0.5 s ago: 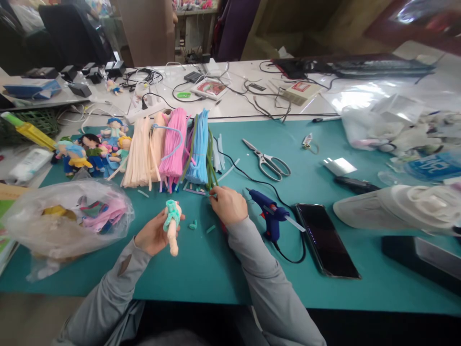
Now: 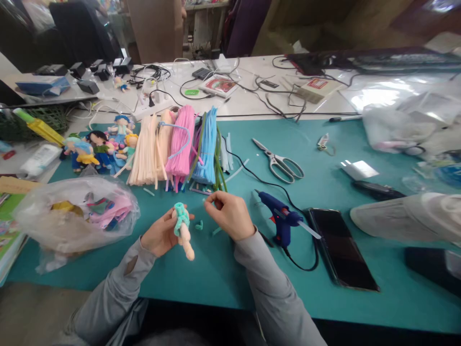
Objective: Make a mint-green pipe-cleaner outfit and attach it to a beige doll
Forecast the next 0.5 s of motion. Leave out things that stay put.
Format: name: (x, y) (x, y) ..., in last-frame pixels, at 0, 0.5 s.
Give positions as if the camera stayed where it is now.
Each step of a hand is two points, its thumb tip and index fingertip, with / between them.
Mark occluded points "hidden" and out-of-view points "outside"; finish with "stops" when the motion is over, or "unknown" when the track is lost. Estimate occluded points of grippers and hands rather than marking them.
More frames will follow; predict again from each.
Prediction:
right hand: (207, 203)/(206, 207) (188, 216)/(190, 223)

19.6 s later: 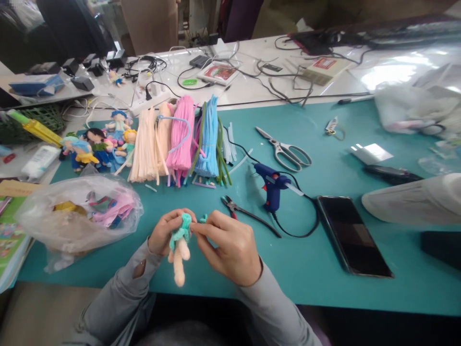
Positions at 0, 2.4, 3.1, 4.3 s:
beige pipe-cleaner doll with mint-green outfit: (180, 245) (172, 235) (168, 229) (186, 243)
left hand: (185, 215)/(186, 226) (184, 207)/(193, 217) (174, 202)/(184, 223) (179, 208)/(186, 218)
right hand: (197, 225)/(190, 226) (198, 222)/(185, 218) (190, 215)/(185, 215) (195, 220)/(186, 217)

